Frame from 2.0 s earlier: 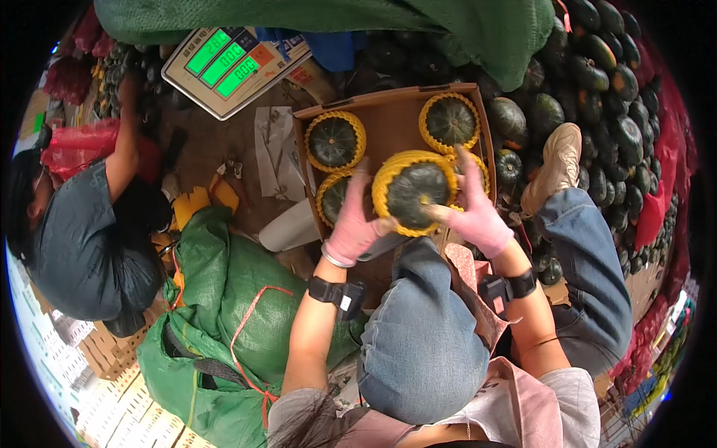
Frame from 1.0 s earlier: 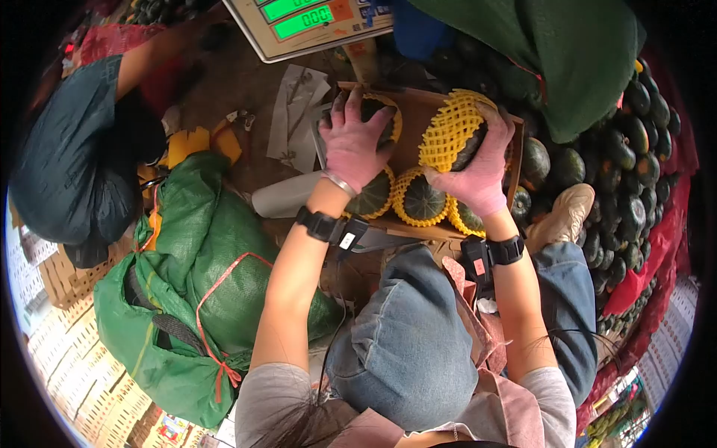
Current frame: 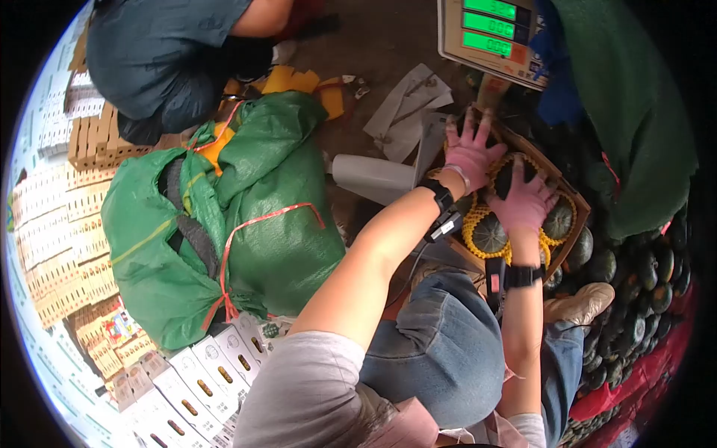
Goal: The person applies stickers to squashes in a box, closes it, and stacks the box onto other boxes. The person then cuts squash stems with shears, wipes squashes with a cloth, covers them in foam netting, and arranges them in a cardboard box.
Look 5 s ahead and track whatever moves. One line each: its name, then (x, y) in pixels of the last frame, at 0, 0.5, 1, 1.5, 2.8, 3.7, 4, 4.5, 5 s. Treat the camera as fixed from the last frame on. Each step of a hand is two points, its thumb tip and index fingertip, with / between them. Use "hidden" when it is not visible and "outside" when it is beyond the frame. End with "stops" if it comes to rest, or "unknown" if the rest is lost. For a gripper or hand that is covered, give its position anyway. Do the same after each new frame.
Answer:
white backing sheet of green stickers: hidden hidden hidden hidden hidden (319, 367) (320, 345) (281, 348) (177, 371)
sheet of orange stickers: hidden hidden hidden hidden (311, 358) (323, 359) (326, 359) (301, 372) (301, 372)
left hand: (488, 176)/(506, 144) (376, 174)/(365, 151) (382, 311)/(398, 292) (272, 283)/(256, 249) (278, 347)/(269, 334) (313, 377)/(318, 366) (309, 343)/(302, 333) (273, 350)/(270, 341) (131, 357)/(120, 335)
right hand: (496, 197)/(522, 159) (602, 255)/(597, 236) (581, 433)/(600, 422) (500, 425)/(513, 415) (574, 389)/(571, 375) (606, 383)/(609, 372) (605, 388)/(607, 378) (603, 389)/(607, 377) outside

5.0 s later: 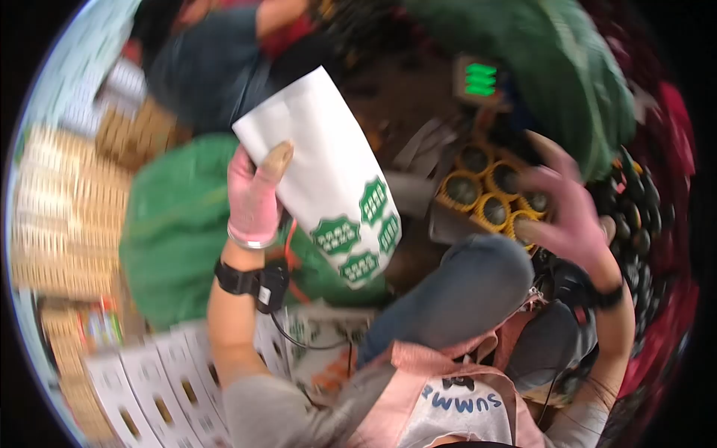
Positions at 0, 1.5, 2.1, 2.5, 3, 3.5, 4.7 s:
white backing sheet of green stickers: (325, 174) (478, 189) (464, 209) (462, 210) (468, 198) (454, 207) (457, 196)
green label sticker: hidden (509, 187) (511, 174) (505, 175) (509, 171) stops
green label sticker: hidden (482, 178) (470, 199) (468, 200) (475, 189) (473, 157) (473, 157)
green label sticker: hidden (461, 162) (452, 183) (449, 183) (452, 180) (439, 183) (540, 195)
green label sticker: hidden (500, 209) (483, 226) (482, 227) (487, 215) (476, 225) (488, 205)
green label sticker: hidden (473, 199) (459, 218) (457, 218) (464, 211) (451, 216) (462, 201)
green label sticker: hidden (451, 182) (439, 203) (437, 202) (442, 200) (430, 202) (439, 191)
left hand: (285, 145)/(286, 127) (454, 158)/(450, 161) (451, 177)/(444, 178) (448, 179)/(441, 178) (450, 175)/(449, 176) (438, 183)/(434, 181) (440, 163)/(432, 159)
right hand: (520, 225)/(525, 184) (515, 194)/(514, 184) (518, 175)/(520, 164) (508, 179)/(505, 174) (481, 191)/(480, 184) (483, 154)/(478, 149) (551, 198)/(551, 189)

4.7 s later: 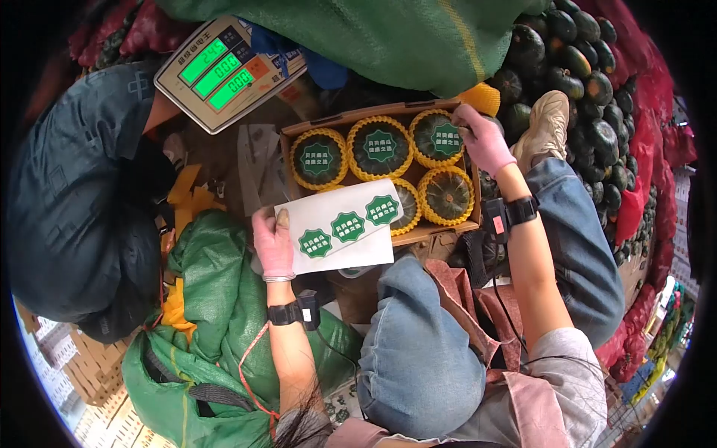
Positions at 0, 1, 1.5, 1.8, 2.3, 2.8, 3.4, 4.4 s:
white backing sheet of green stickers: (338, 226) (333, 236) (335, 275) (334, 288) (340, 282) (340, 275) (331, 273) (341, 279)
green label sticker: (383, 209) (380, 214) (377, 249) (415, 196) (395, 212) (390, 213) (396, 210) (396, 210)
green label sticker: (348, 226) (340, 228) (333, 249) (331, 268) (339, 269) (339, 266) (338, 255) (334, 219)
green label sticker: (315, 243) (302, 239) (294, 252) (297, 268) (303, 267) (302, 265) (305, 261) (306, 269)
left hand: (287, 212)/(275, 209) (289, 224)/(287, 218) (286, 246)/(286, 244) (291, 261)/(291, 257) (298, 262)/(297, 259) (298, 259)/(297, 255) (301, 258)/(298, 256) (301, 265)/(299, 261)
right hand: (463, 128)/(457, 116) (386, 221)/(378, 200) (391, 248)/(379, 241) (431, 186)/(425, 165) (402, 208)/(399, 196) (384, 227)/(389, 216) (354, 255)/(344, 242) (343, 204)/(333, 193)

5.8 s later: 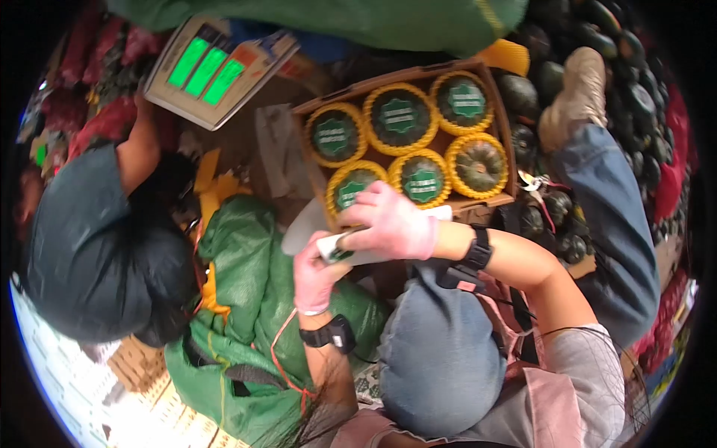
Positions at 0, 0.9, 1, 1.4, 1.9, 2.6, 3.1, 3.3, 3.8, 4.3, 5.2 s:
white backing sheet of green stickers: (370, 249) (240, 188) stops
green label sticker: (339, 251) (478, 168) (477, 167) (475, 166) (484, 172) stops
white pumpkin-print box lid: hidden hidden hidden hidden (617, 417) (610, 362) (613, 393) (636, 403) hidden hidden (648, 334)
left hand: (347, 255)/(343, 242) (403, 227)/(370, 189) (413, 229)/(381, 191) (303, 217)/(273, 212) (368, 118)/(340, 85) (359, 237)/(326, 209) (320, 274)/(293, 256) (324, 268)/(297, 250) (365, 306)/(315, 270) unknown
right hand: (364, 252)/(350, 244) (476, 167)/(490, 130) (474, 168)/(490, 131) (471, 183)/(472, 168) (627, 311)/(641, 273) (592, 362)/(597, 391) (616, 398)/(616, 421) unknown

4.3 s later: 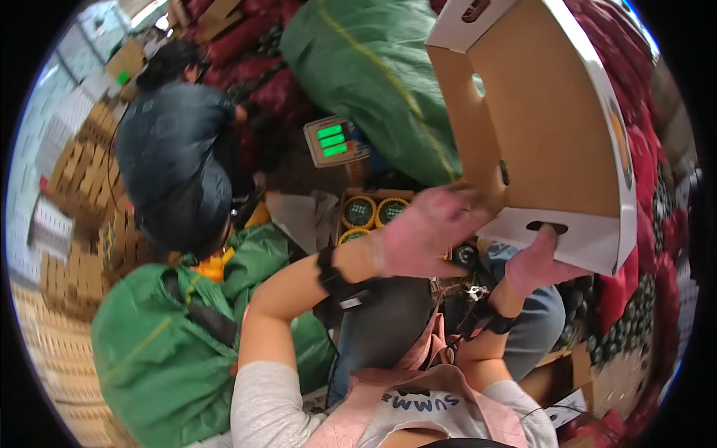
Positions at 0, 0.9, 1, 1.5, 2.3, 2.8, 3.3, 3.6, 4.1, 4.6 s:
white pumpkin-print box lid: (538, 134) (442, 167) (403, 197) (391, 214) (396, 218) (389, 229) (384, 227) (381, 233) (381, 232) (346, 237)
left hand: (457, 269)/(488, 211) (353, 154)/(354, 136) (329, 180)/(321, 160) (333, 199)/(330, 191) (340, 195)/(350, 181) (336, 198)/(343, 206) (344, 226)/(343, 238) (347, 246)/(349, 256) (349, 245)/(336, 250) (342, 227)/(341, 222)
right hand: (550, 220)/(597, 232) (530, 240)/(519, 221) (471, 266)/(475, 239) (446, 254)/(439, 248) (459, 260)/(447, 258) (460, 263)/(446, 262) (452, 239)/(463, 231) (439, 218)/(447, 216) (433, 213)/(449, 213) (388, 181)/(384, 148)

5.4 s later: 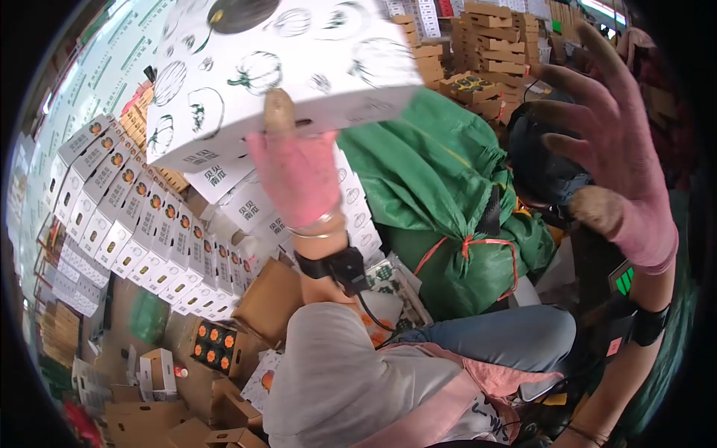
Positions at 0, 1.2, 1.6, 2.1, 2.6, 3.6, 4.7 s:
white pumpkin-print box lid: (274, 67) (243, 97) (248, 95) (245, 95) (243, 96) (225, 110) hidden
left hand: (313, 106)/(284, 89) (266, 98)/(241, 75) (269, 98)/(267, 72) (264, 143)/(273, 85) (245, 118)/(270, 86) (244, 135)/(240, 108) (472, 251)/(492, 222)
right hand: (583, 218)/(581, 40) (611, 282)/(624, 244) (626, 375)/(639, 369) (609, 368)/(627, 359) (607, 374)/(626, 364) (596, 380)/(615, 360) (581, 396)/(599, 379)

